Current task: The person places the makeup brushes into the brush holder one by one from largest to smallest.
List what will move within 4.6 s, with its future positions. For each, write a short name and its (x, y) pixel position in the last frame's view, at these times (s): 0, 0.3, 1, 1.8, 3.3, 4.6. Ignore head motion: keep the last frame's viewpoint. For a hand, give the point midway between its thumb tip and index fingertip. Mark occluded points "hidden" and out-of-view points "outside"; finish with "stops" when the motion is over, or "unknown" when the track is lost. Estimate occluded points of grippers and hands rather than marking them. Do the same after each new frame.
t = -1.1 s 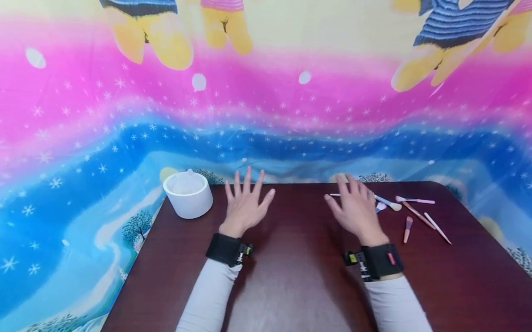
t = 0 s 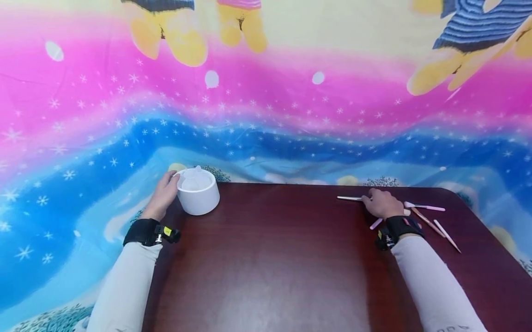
white round brush holder: (198, 191) (198, 190) (238, 199) (280, 220) (291, 224) (291, 225)
gold wide makeup brush: (357, 198) (355, 203) (376, 210) (339, 178) (298, 193) (297, 194)
white and blue brush with cream bristles: (406, 212) (406, 212) (406, 212) (406, 212) (406, 212) (386, 212)
left hand: (177, 171) (180, 169) (227, 174) (274, 190) (282, 193) (284, 195)
right hand: (370, 196) (368, 200) (377, 197) (341, 177) (313, 184) (388, 210)

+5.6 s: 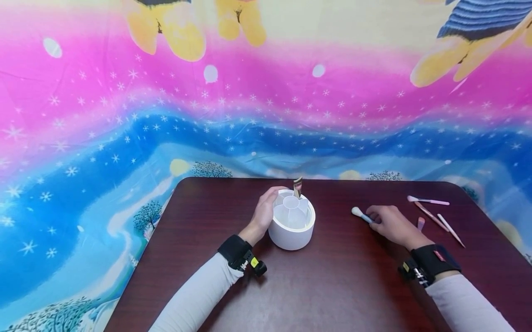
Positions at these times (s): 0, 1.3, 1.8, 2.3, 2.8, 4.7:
white and blue brush with cream bristles: (365, 218) (308, 181) (304, 190) (307, 198) stops
large pink makeup brush: (383, 220) (383, 220) (383, 220) (383, 220) (383, 220) (396, 222)
right hand: (371, 218) (313, 181) (307, 189) (309, 189) (347, 186) (396, 222)

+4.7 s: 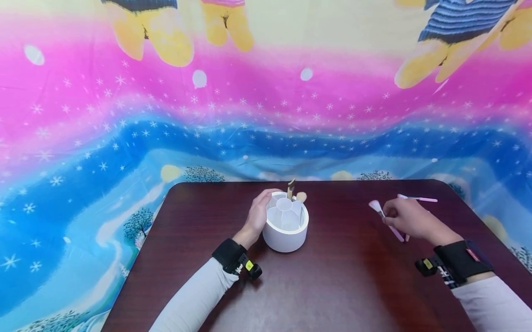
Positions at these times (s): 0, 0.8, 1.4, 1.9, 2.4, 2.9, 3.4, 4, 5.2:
large pink makeup brush: (387, 220) (328, 192) (304, 201) (302, 210) stops
slim pink makeup brush: (418, 198) (418, 198) (418, 198) (418, 198) (418, 198) (410, 197) (415, 197) (398, 210) (343, 193)
right hand: (387, 221) (329, 194) (307, 205) (307, 207) (350, 194) (407, 196) (422, 203) (401, 212) (347, 188)

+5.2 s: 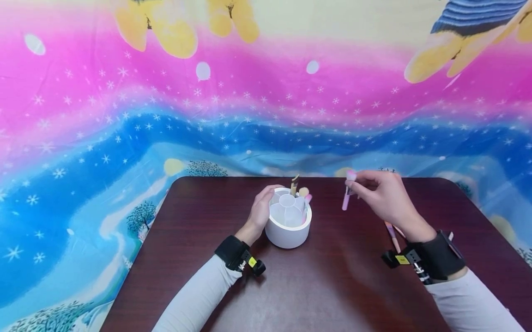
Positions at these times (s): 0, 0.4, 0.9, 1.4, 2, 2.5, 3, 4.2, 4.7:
slim pink makeup brush: (347, 190) (321, 199) (311, 200) (301, 204) stops
long rose-gold makeup brush: (399, 231) (399, 231) (399, 231) (399, 231) (399, 231) (399, 231) (408, 238) hidden (320, 200)
right hand: (352, 185) (326, 193) (315, 197) (320, 201) (393, 198) (411, 225) (410, 241) unknown

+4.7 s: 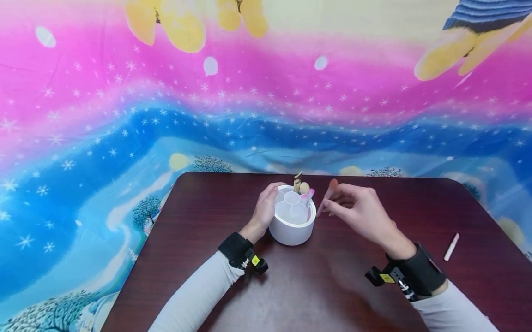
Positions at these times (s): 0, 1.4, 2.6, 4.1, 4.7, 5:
long rose-gold makeup brush: (327, 197) (297, 220) stops
short peach makeup brush: (394, 224) (394, 224) (395, 233) (321, 200) (309, 213) (309, 218)
right hand: (329, 204) (379, 203) (396, 232) (326, 200) (314, 210) (333, 202)

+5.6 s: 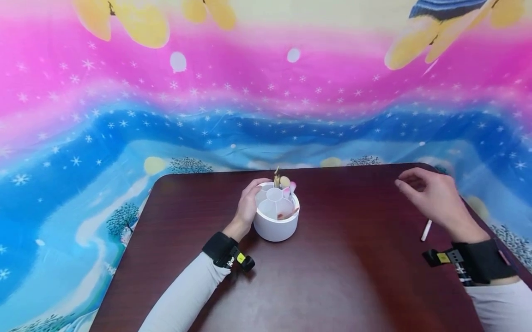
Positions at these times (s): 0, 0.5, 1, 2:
thin white makeup brush: (426, 230) (426, 230) (423, 230) (328, 185)
right hand: (401, 183) (440, 220) (429, 226) (344, 179)

